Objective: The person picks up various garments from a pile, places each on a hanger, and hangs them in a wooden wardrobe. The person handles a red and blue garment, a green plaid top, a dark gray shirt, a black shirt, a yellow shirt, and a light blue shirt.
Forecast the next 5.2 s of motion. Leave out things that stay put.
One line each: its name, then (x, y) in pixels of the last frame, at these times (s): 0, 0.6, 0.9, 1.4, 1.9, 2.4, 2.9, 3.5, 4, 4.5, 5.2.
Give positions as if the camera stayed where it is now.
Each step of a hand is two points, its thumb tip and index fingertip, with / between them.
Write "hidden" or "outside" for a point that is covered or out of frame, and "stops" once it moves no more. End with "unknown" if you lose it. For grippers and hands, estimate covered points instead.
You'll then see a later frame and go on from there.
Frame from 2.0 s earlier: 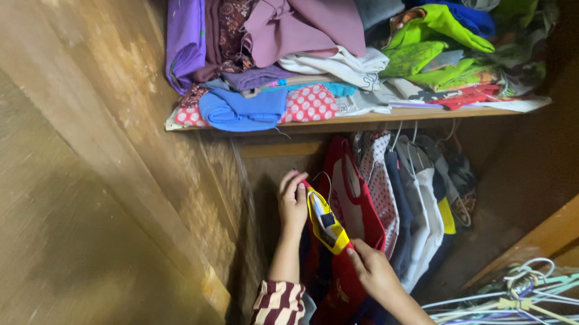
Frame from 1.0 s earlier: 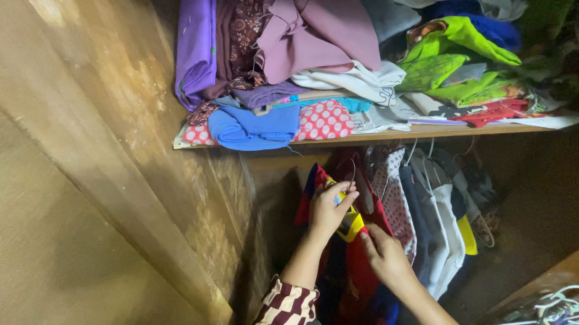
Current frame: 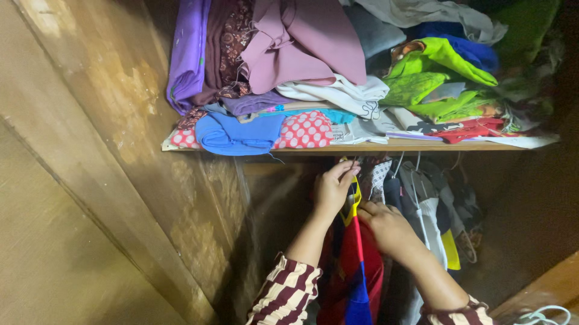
red and blue jersey with yellow collar: (355, 251) (348, 244) (358, 244) (351, 260) (346, 261) (351, 258) (350, 266) (357, 264) (363, 228) stops
thin wire hanger: (353, 185) (350, 180) (350, 181) (356, 170) stops
left hand: (356, 170)/(355, 163) (354, 166)/(353, 161) (365, 203)/(342, 173) (356, 225)/(348, 192) (358, 217)/(346, 189) (365, 214)/(353, 187) (366, 215)/(355, 188) (367, 226)/(368, 192) (394, 229)/(398, 213) (397, 231)/(400, 210) (439, 282)/(442, 238)
right hand: (369, 227)/(355, 210) (362, 229)/(357, 218) (368, 228)/(368, 207) (368, 220)/(365, 204) (365, 225)/(361, 207) (378, 232)/(369, 209) (395, 223)/(392, 206) (412, 235)/(409, 199) (411, 220)/(415, 206) (402, 222)/(408, 205) (444, 276)/(450, 243)

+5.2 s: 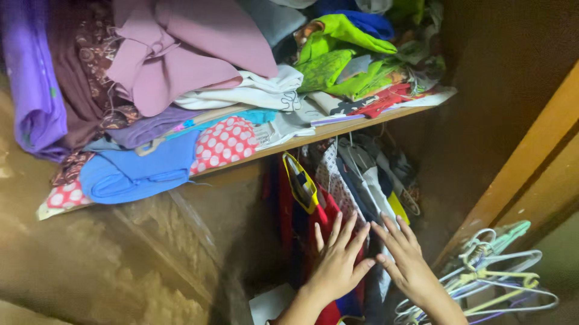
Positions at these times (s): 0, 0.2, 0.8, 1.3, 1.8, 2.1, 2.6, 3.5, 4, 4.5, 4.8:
left hand: (374, 263)/(366, 223) (419, 298)/(417, 251) outside outside outside outside outside outside outside outside outside
right hand: (378, 256)/(375, 225) (426, 294)/(424, 259) outside outside outside outside outside outside outside outside outside

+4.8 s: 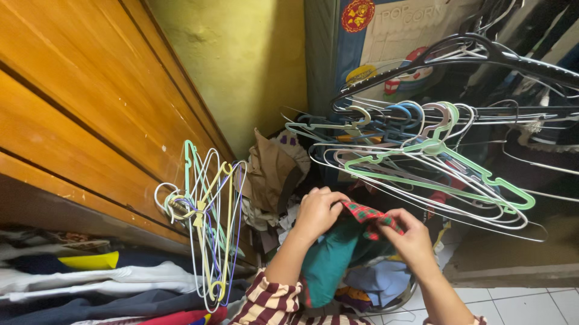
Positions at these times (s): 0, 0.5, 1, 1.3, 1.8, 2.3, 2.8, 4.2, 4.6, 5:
green top with red plaid collar: (339, 248) (344, 247) (353, 251) (347, 237) (368, 235) (364, 229) (344, 233) (327, 247) (328, 255) (339, 242)
white wire hanger: hidden hidden hidden hidden (437, 151) (439, 141) (423, 157) (369, 210) (363, 210) (371, 216)
left hand: (341, 205)/(347, 201) (345, 235)/(364, 233) (320, 209)/(328, 200) (348, 208)/(350, 202) (377, 199)/(380, 194) (371, 197)/(375, 193) (348, 196)/(352, 188) (336, 208)/(338, 215) (312, 201)/(322, 204) (294, 188)/(301, 189)
right hand: (377, 227)/(380, 219) (370, 237)/(361, 212) (392, 227)/(388, 216) (419, 199)/(422, 191) (442, 166)/(440, 159) (468, 173)/(469, 161) (457, 193)/(453, 180) (377, 209)/(361, 218) (373, 209)/(369, 209) (391, 226)/(384, 217)

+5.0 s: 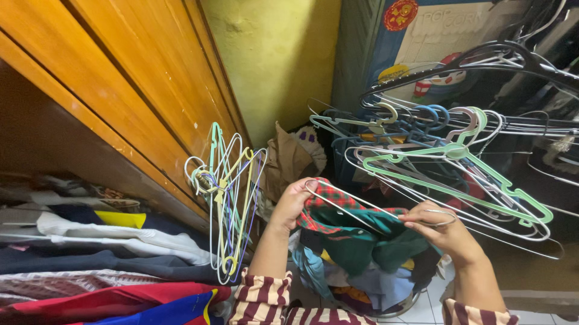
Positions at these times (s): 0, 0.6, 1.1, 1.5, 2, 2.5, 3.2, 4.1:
green top with red plaid collar: (357, 237) (368, 242) (350, 241) (353, 245) (343, 236) (350, 236) (360, 243) (369, 245)
white wire hanger: (389, 217) (395, 224) (363, 220) (360, 224) (345, 212) (341, 209) (340, 218) (367, 219)
left hand: (316, 181)/(322, 183) (315, 183)/(317, 184) (350, 209)/(354, 206) (354, 228)/(355, 220) (346, 219)/(344, 212) (336, 213)/(332, 211) (331, 221)/(332, 217) (354, 218)/(355, 217)
right hand: (409, 228)/(403, 218) (408, 232)/(410, 226) (371, 229)/(372, 222) (371, 228)/(372, 224) (390, 221)/(391, 203) (403, 230)/(402, 223) (412, 241)/(410, 232) (419, 246)/(414, 238)

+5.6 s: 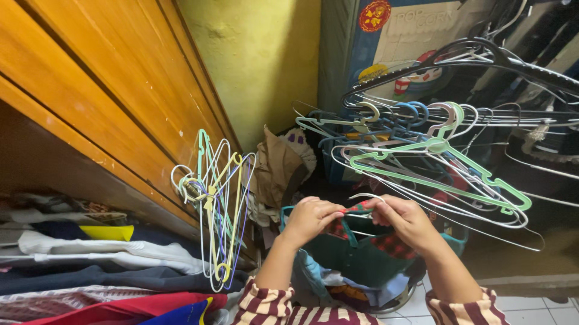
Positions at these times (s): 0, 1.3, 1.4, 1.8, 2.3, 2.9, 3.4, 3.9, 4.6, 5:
green top with red plaid collar: (362, 248) (325, 237) (321, 236) (276, 257) outside outside outside outside stops
white wire hanger: (360, 214) (306, 219) (295, 223) (248, 256) outside outside outside outside outside hidden
left hand: (342, 216)/(342, 209) (273, 239)/(269, 221) (267, 249)/(263, 235) (215, 313)/(215, 302) outside outside outside outside (217, 227)/(207, 203) (344, 211)/(341, 195)
right hand: (383, 202)/(370, 207) (366, 220)/(359, 214) (353, 219)/(347, 213) (296, 236)/(291, 233) outside outside outside outside (258, 244)/(245, 228) (359, 237)/(355, 224)

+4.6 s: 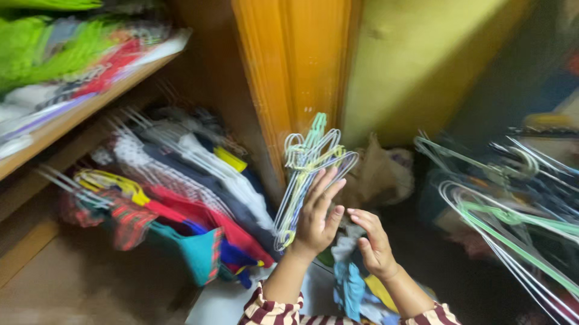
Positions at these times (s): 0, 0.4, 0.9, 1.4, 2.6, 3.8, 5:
dark gray shirt: hidden (474, 265) (474, 265) (474, 265) (447, 277) (445, 262) (530, 295)
left hand: (343, 204)/(342, 181) (448, 255)/(451, 238) (427, 273)/(425, 256) (423, 258)/(422, 245) (451, 272)/(456, 256) (442, 233)/(448, 230) (538, 234)/outside
right hand: (359, 238)/(352, 218) (453, 290)/(454, 275) (462, 295)/(468, 283) (471, 267)/(476, 256) (422, 297)/(425, 282) (460, 278)/(458, 257) (540, 304)/outside

